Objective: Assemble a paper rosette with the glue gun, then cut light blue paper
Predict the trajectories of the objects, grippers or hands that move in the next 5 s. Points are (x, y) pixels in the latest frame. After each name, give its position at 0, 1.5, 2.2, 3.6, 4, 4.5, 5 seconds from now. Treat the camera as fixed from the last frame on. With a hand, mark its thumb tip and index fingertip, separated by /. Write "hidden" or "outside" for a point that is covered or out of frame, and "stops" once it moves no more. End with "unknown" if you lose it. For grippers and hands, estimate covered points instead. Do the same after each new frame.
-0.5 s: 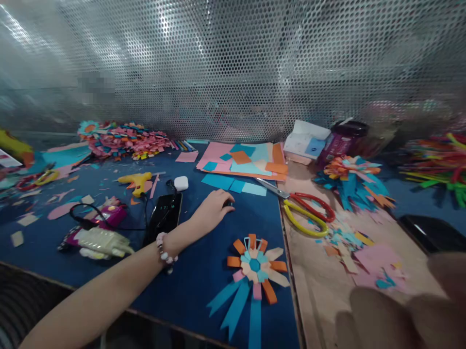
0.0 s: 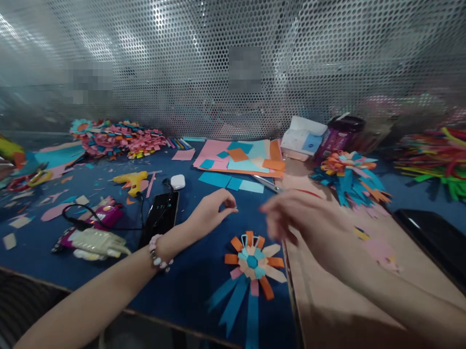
yellow hot glue gun: (134, 179) (137, 184) (140, 172) (301, 229) (294, 226) (296, 226) (303, 235)
small light blue paper loop: hidden hidden hidden (236, 216) (254, 241) (259, 243) (240, 214)
left hand: (236, 209)/(234, 208) (156, 161)/(152, 163) (156, 167)/(144, 169) (237, 219)/(232, 221) (255, 248)/(250, 248) (260, 247)/(250, 256) (240, 217)/(235, 226)
right hand: (269, 206)/(258, 209) (259, 197)/(251, 202) (259, 199)/(251, 204) (278, 242)/(289, 284) (263, 244)/(265, 242) (268, 245)/(269, 247) (278, 242)/(295, 290)

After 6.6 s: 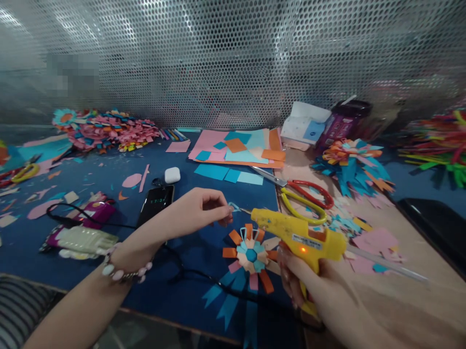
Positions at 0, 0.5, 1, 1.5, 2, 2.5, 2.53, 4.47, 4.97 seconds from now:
yellow hot glue gun: (302, 238) (307, 242) (308, 243) (310, 243) (309, 242) (308, 241) (308, 241) hidden (108, 183)
small light blue paper loop: (234, 207) (235, 206) (235, 207) (236, 207) (236, 207) (236, 206) (236, 206) (204, 168) (184, 160)
left hand: (234, 210)/(228, 221) (234, 208)/(227, 219) (235, 208)/(229, 219) (235, 208)/(231, 220) (236, 208)/(231, 220) (236, 207)/(231, 218) (236, 207)/(231, 218) (200, 168)/(203, 178) (181, 164)/(186, 168)
right hand: (276, 247)/(289, 285) (281, 246)/(288, 278) stops

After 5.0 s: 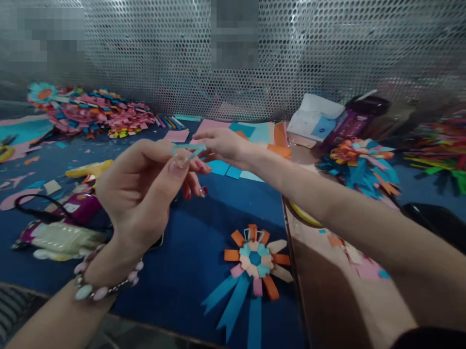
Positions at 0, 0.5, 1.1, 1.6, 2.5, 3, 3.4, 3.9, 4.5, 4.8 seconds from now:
small light blue paper loop: (190, 151) (262, 208) (257, 207) (244, 214) (236, 232) (246, 259) (248, 261) (249, 264) stops
paper rosette with blue tails: (255, 259) (257, 268) (256, 268) (254, 268) (262, 279) (264, 281) stops
left hand: (186, 157)/(193, 163) (256, 211)/(256, 222) (250, 211)/(250, 221) (240, 218)/(240, 229) (229, 235)/(230, 245) (241, 254)/(239, 273) (239, 260)/(238, 275) (241, 263)/(236, 278) (244, 263)/(241, 280) (244, 263)/(240, 278)

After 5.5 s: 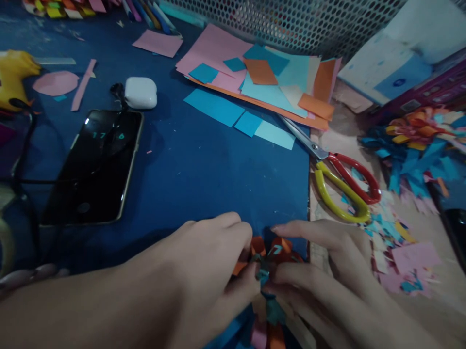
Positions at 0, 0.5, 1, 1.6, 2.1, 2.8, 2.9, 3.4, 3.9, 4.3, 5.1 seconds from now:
small light blue paper loop: (262, 272) (256, 264) (250, 253) (268, 265) (297, 272) (282, 224) (279, 224) (269, 211) (266, 214) (266, 204) (267, 208)
left hand: (249, 261)/(237, 271) (247, 253)/(245, 252) (240, 242)/(241, 244) (260, 255)/(263, 261) (299, 261)/(292, 252) (278, 216)/(272, 213) (275, 217)/(271, 214) (264, 201)/(260, 200) (267, 205)/(258, 199) (268, 199)/(253, 193) (269, 201)/(256, 194)
right hand: (289, 277)/(273, 271) (284, 279)/(267, 270) (297, 271)/(284, 270) (300, 283)/(309, 288) (343, 276)/(360, 302) (322, 236)/(316, 231) (317, 235)/(310, 234) (313, 214)/(316, 219) (321, 190)/(300, 195) (339, 176)/(320, 178) (283, 216)/(275, 219)

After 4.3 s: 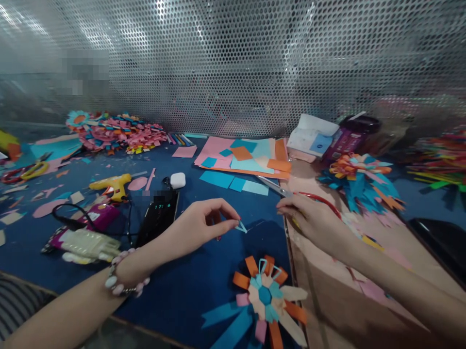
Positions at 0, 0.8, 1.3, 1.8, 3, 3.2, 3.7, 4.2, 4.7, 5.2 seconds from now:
right hand: (282, 209)/(276, 211) (253, 234)/(252, 237) (268, 210)/(270, 219) (260, 230)/(257, 236) (260, 217)/(263, 222) (258, 215)/(257, 217) (258, 212)/(266, 218) (269, 218)/(264, 216) (270, 242)/(265, 243) (247, 238)/(247, 239)

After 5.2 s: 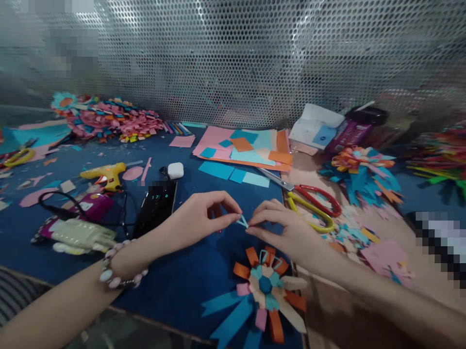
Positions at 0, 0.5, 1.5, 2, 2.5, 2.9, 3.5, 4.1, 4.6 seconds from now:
yellow hot glue gun: (107, 174) (107, 174) (107, 174) (157, 168) (210, 162) (256, 158) (260, 179) (262, 180) (259, 182)
small light blue paper loop: (242, 222) (240, 218) (218, 168) (185, 151) (165, 145) (185, 154) (196, 163) (198, 165) (201, 167)
left hand: (240, 216)/(238, 216) (238, 214)/(238, 214) (210, 167)/(210, 165) (174, 152)/(176, 147) (156, 141)/(154, 137) (181, 152)/(182, 147) (193, 160)/(192, 159) (194, 162)/(194, 161) (196, 164)/(195, 164)
right hand: (249, 230)/(248, 230) (273, 202)/(273, 208) (207, 164)/(212, 165) unknown

